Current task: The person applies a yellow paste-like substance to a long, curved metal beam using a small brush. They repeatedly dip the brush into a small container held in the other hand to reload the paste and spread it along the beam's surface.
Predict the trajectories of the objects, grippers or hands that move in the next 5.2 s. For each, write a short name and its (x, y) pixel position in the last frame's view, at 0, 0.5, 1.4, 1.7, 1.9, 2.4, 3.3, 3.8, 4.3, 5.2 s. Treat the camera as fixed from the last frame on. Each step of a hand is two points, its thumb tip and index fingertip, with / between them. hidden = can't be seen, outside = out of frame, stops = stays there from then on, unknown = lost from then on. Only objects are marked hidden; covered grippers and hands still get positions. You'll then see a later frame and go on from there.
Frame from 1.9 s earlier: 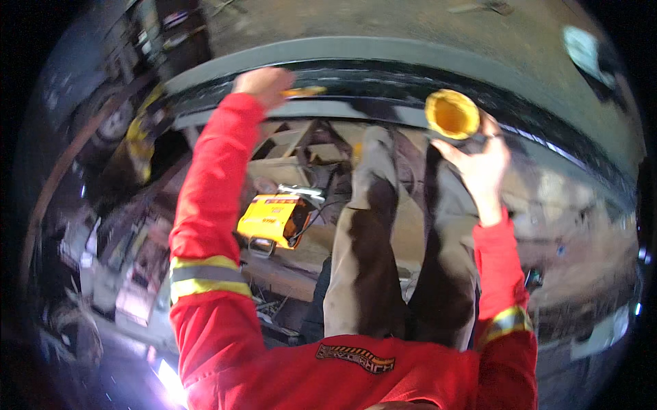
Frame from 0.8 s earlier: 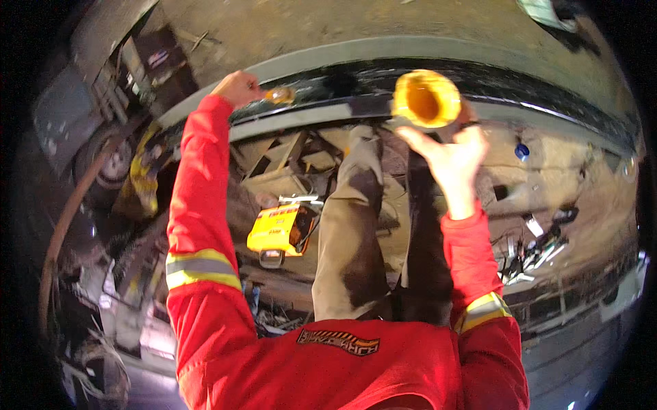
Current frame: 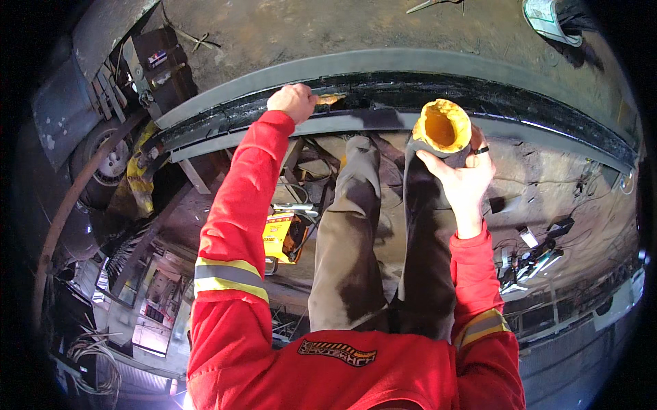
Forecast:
small yellow paintbrush: (322, 99) (311, 96) (231, 117) (237, 125) (213, 131) (263, 135) (262, 134) (317, 124) (330, 132) (379, 172)
small dark container of yellow paste: (443, 131) (448, 130) (412, 114) (400, 118) (395, 122) (373, 132) (413, 149) (472, 154) (473, 137) (424, 85)
left hand: (316, 99)/(306, 101) (304, 92)/(292, 89) (222, 111)/(218, 107) (229, 128)/(221, 125) (209, 137)/(202, 136) (258, 151)/(249, 152) (268, 146)/(262, 153) (318, 137)/(312, 146) (335, 148)/(336, 156) (358, 186)/(356, 179)
right hand: (424, 151)/(454, 121) (428, 151)/(456, 121) (396, 137)/(421, 101) (383, 143)/(410, 104) (380, 145)/(405, 109) (361, 155)/(381, 114) (394, 172)/(423, 138) (455, 176)/(480, 142) (462, 157)/(478, 123) (426, 99)/(427, 68)

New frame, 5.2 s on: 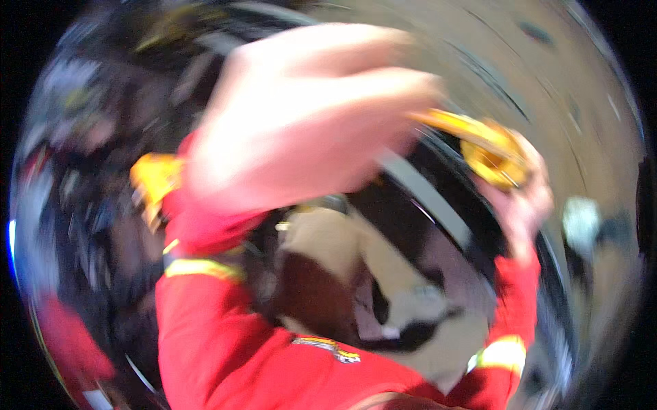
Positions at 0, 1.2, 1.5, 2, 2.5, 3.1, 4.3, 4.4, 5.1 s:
small yellow paintbrush: (457, 125) (419, 72) (317, 81) (164, 31) hidden hidden hidden hidden outside
small dark container of yellow paste: (495, 156) (596, 250) hidden hidden hidden hidden hidden hidden outside
left hand: (392, 135)/(421, 103) (418, 102)/(414, 109) (321, 200)/(315, 219) (155, 89)/(160, 129) unknown
right hand: (482, 173)/(512, 139) (574, 258)/(599, 249) unknown

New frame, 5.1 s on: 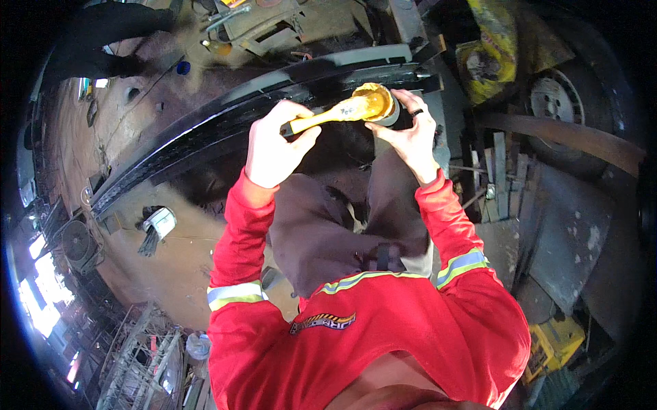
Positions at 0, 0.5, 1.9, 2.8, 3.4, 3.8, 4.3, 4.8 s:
small yellow paintbrush: (334, 114) (320, 98) (317, 90) (350, 84) (343, 84) (275, 100) (287, 106) (295, 101)
small dark container of yellow paste: (377, 106) (359, 98) (440, 108) (440, 114) (435, 118) (428, 119) (417, 114) (403, 115)
left hand: (316, 129)/(309, 117) (307, 119)/(298, 114) (331, 100)/(322, 99) (352, 91)/(346, 91) (341, 94)/(335, 96) (280, 110)/(273, 112) (292, 111)/(283, 110) (297, 107)/(288, 101)
right hand: (372, 126)/(395, 92) (355, 117)/(372, 93) (428, 118)/(449, 110) (427, 123)/(445, 112) (422, 128)/(439, 116) (415, 129)/(432, 116) (403, 127)/(420, 113) (391, 130)/(410, 113)

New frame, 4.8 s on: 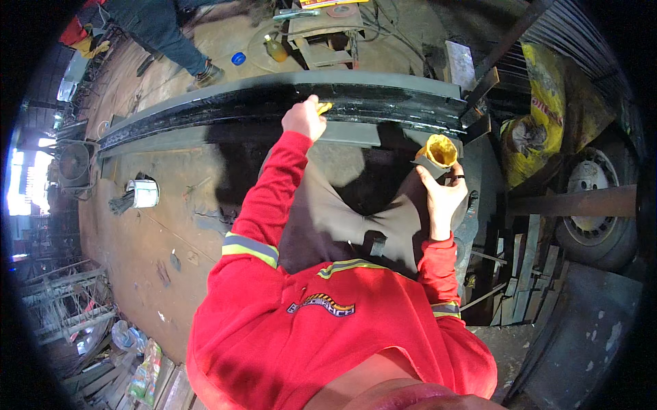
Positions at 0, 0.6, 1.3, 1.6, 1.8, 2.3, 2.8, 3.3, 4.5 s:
small yellow paintbrush: (322, 109) (370, 103) (364, 102) (409, 116) (355, 101) (413, 100) (383, 104) (403, 103) (424, 104)
small dark container of yellow paste: (437, 156) (437, 159) (442, 160) (447, 168) (443, 165) (443, 165) (444, 165) (445, 164) (440, 163)
left hand: (322, 115)/(316, 105) (373, 113)/(364, 103) (369, 114)/(361, 117) (400, 126)/(393, 124) (363, 115)/(355, 117) (410, 110)/(402, 109) (386, 108)/(382, 116) (402, 114)/(394, 112) (419, 115)/(410, 112)

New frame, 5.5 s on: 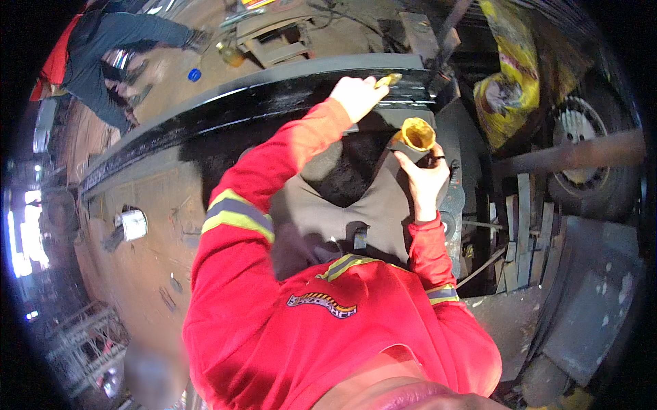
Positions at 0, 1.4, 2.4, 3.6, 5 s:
small yellow paintbrush: (384, 82) (271, 100) (261, 95) (365, 90) (423, 107)
small dark container of yellow paste: (413, 138) (417, 140) (420, 138) (413, 145) (434, 119)
left hand: (371, 98)/(375, 91) (268, 97)/(260, 95) (261, 103)/(253, 103) (358, 90)/(353, 85) (424, 114)/(421, 100)
right hand: (397, 153)/(420, 137) (399, 155)/(421, 137) (401, 153)/(423, 136) (398, 161)/(424, 144) (420, 138)/(450, 114)

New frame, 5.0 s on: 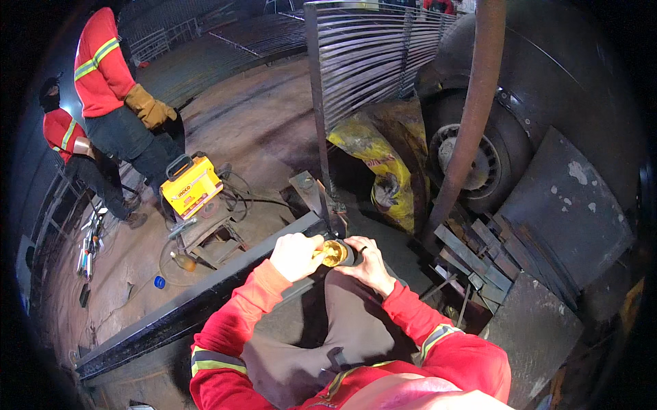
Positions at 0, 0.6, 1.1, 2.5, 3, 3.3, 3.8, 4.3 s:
small yellow paintbrush: (322, 252) (308, 262) (301, 264) (310, 233) (304, 237) (319, 237) (308, 231) (314, 224)
small dark container of yellow paste: (338, 253) (334, 255) (335, 254) (379, 253) (380, 262) (378, 265) (377, 272) (379, 278)
left hand: (326, 256)/(319, 248) (295, 260)/(294, 267) (291, 276)/(285, 271) (305, 239)/(296, 238) (302, 245)/(293, 245) (313, 246)/(304, 243) (302, 237)/(292, 234) (310, 232)/(299, 227)
right hand: (338, 271)/(346, 242) (336, 271)/(344, 243) (335, 271)/(344, 244) (373, 266)/(389, 250) (374, 275)/(389, 260) (372, 279)/(388, 263) (371, 286)/(386, 270) (372, 292)/(387, 275)

